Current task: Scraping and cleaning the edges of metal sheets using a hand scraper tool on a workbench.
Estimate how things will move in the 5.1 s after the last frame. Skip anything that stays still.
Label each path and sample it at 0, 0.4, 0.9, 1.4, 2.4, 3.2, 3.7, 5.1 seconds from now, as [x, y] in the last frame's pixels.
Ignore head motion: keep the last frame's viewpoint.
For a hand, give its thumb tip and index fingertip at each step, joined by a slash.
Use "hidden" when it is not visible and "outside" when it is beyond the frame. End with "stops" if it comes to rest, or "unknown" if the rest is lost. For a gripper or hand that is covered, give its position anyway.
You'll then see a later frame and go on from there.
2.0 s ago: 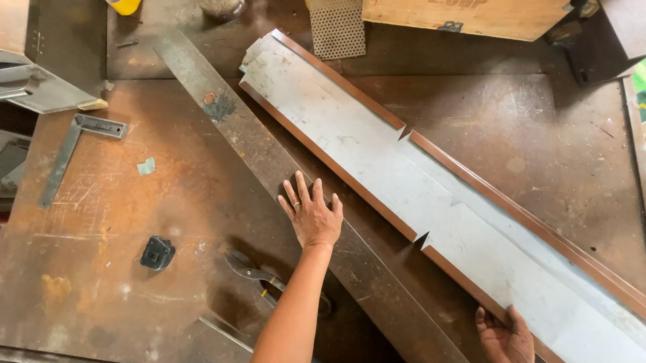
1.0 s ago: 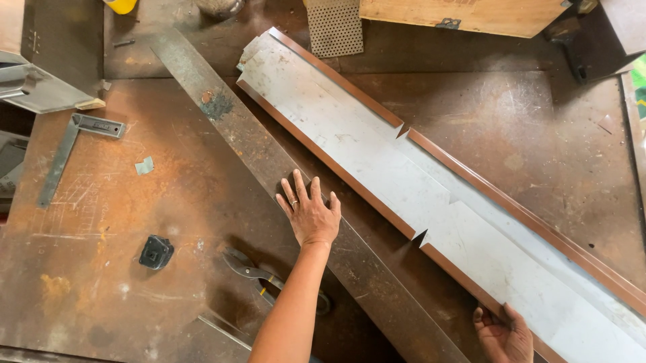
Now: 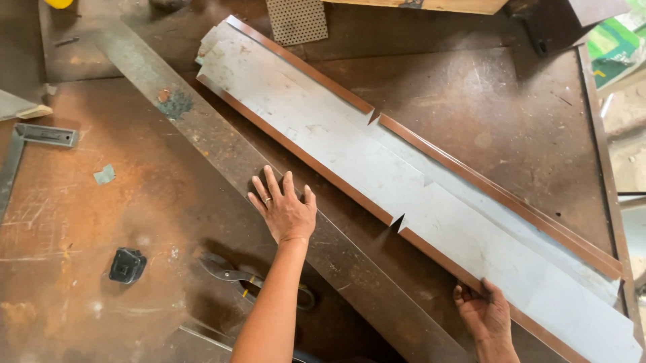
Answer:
notched grey metal sheet with brown folded edge: [406, 184] [407, 184] [407, 186] [406, 186] [406, 186] [409, 187] [411, 189] [416, 193]
left hand: [307, 189]/[288, 173] [307, 190]/[288, 176] [306, 190]/[287, 176] [306, 190]/[287, 175] [306, 190]/[287, 176] [307, 190]/[289, 176] [309, 203]/[291, 190] [315, 212]/[297, 201]
right hand: [487, 279]/[483, 278] [488, 280]/[486, 278] [486, 280]/[484, 280] [487, 282]/[484, 281] [487, 283]/[483, 283] [488, 286]/[485, 285] [494, 273]/[484, 270] [482, 270]/[464, 266]

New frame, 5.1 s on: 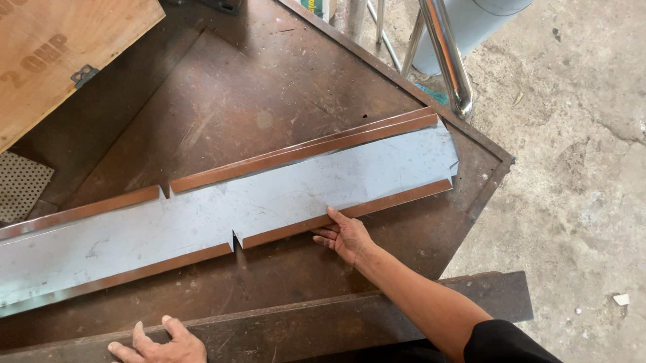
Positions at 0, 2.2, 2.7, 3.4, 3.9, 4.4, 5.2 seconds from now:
notched grey metal sheet with brown folded edge: [230, 210] [288, 280] hidden outside outside outside outside
left hand: [166, 319]/[140, 329] outside outside/[342, 269] outside outside outside outside

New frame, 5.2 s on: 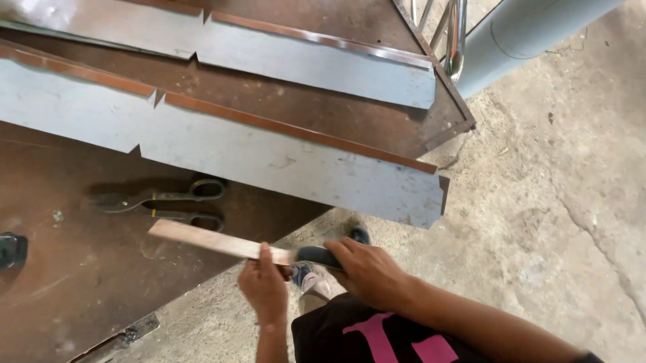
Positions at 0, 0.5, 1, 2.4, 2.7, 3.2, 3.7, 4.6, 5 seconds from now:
notched grey metal sheet with brown folded edge: [147, 123] [152, 109] [265, 142] [268, 127] [267, 127] [265, 127] [254, 115] [207, 114] [257, 123]
long flat metal scraper with dark handle: [252, 250] [447, 194] [482, 173] [468, 166] [470, 166] [463, 165] [467, 155] [415, 127] [465, 148]
left hand: [263, 249]/[276, 255] [352, 190]/[346, 201] [354, 175]/[363, 179] [349, 156]/[333, 155] [356, 143]/[338, 141] [353, 140]/[348, 143] [355, 148]/[349, 149] [349, 149]/[348, 153] [349, 148]/[340, 147]
right hand: [328, 267]/[326, 240] [476, 221]/[474, 210] [494, 188]/[483, 184] [495, 172]/[506, 191] [483, 175]/[495, 185] [469, 177]/[480, 189] [463, 168]/[480, 183] [396, 123]/[421, 139] [470, 185]/[476, 179]

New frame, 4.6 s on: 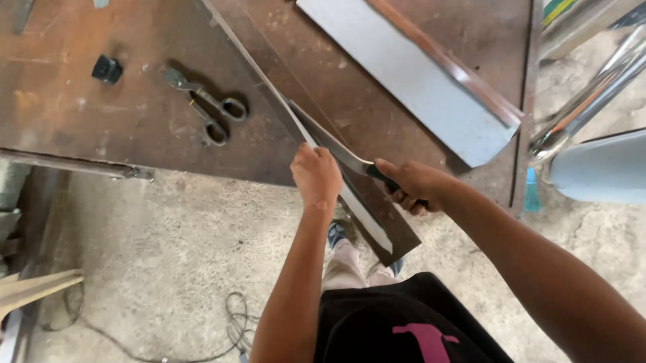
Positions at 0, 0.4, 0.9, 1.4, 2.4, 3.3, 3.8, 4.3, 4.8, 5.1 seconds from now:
notched grey metal sheet with brown folded edge: [237, 48] [276, 82] [276, 91] [278, 87] [264, 79] [267, 52] [255, 39] [222, 15] [218, 39] [229, 45]
long flat metal scraper with dark handle: [351, 159] [386, 215] [390, 223] [387, 230] [387, 233] [384, 193] [372, 185] [384, 192] [370, 205] [361, 186]
left hand: [319, 148]/[323, 152] [313, 145]/[315, 141] [312, 139]/[323, 139] [314, 135]/[323, 135] [314, 142]/[320, 144] [314, 147]/[312, 143] [316, 149]/[317, 151] [312, 180]/[312, 193] [308, 149]/[277, 113] [331, 156]/[293, 103]
right hand: [378, 156]/[392, 189] [411, 269]/[425, 270] [412, 294]/[429, 292] [408, 298]/[428, 303] [408, 290]/[428, 300] [406, 262]/[424, 268] [393, 228]/[411, 236] [411, 242]/[429, 250] [391, 250]/[404, 255] [368, 227]/[378, 247]

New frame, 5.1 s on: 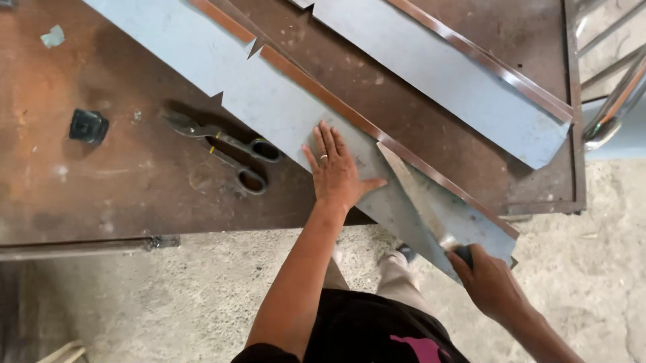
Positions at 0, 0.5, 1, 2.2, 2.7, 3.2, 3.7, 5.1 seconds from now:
notched grey metal sheet with brown folded edge: [238, 75] [237, 73] [228, 75] [256, 96] [254, 96] [251, 93] [264, 102] [297, 125]
long flat metal scraper with dark handle: [426, 212] [399, 199] [382, 198] [388, 196] [367, 180] [360, 168] [352, 164] [364, 198]
left hand: [385, 184]/[328, 131] [383, 184]/[329, 134] [375, 187]/[325, 135] [337, 160]/[286, 102] [328, 157]/[290, 101] [325, 157]/[289, 102] [326, 155]/[279, 99] [294, 116]/[248, 84]
right hand: [452, 258]/[464, 275] [422, 243]/[436, 266] [416, 232]/[427, 260] [396, 237]/[413, 260] [361, 217]/[390, 244] [360, 206]/[387, 233] [360, 204]/[377, 223] [367, 246]/[378, 266]

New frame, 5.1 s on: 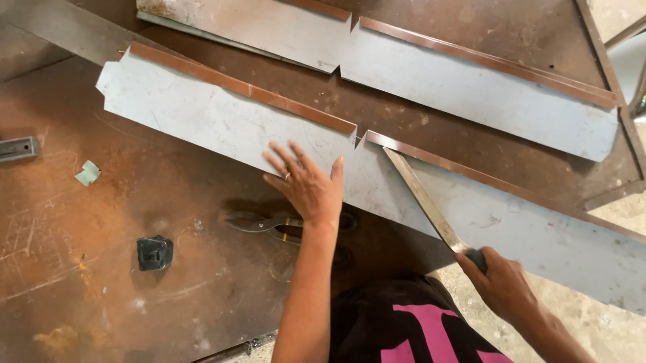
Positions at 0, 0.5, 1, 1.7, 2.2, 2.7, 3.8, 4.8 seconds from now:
notched grey metal sheet with brown folded edge: [351, 166] [354, 161] [357, 154] [359, 153] [359, 147] [360, 144] [353, 131] [363, 143]
long flat metal scraper with dark handle: [434, 214] [429, 215] [403, 187] [397, 180] [357, 150] [332, 138] [293, 110] [265, 111]
left hand: [343, 158]/[287, 141] [346, 161]/[297, 118] [347, 161]/[295, 120] [334, 149]/[271, 112] [316, 139]/[254, 101] [286, 130]/[222, 92] [278, 120]/[218, 81] [260, 122]/[208, 84]
right hand: [461, 261]/[478, 275] [457, 260]/[471, 267] [434, 228]/[449, 243] [420, 210]/[446, 224] [374, 182]/[406, 192] [355, 173]/[382, 177] [319, 144]/[347, 157] [289, 132]/[313, 145]

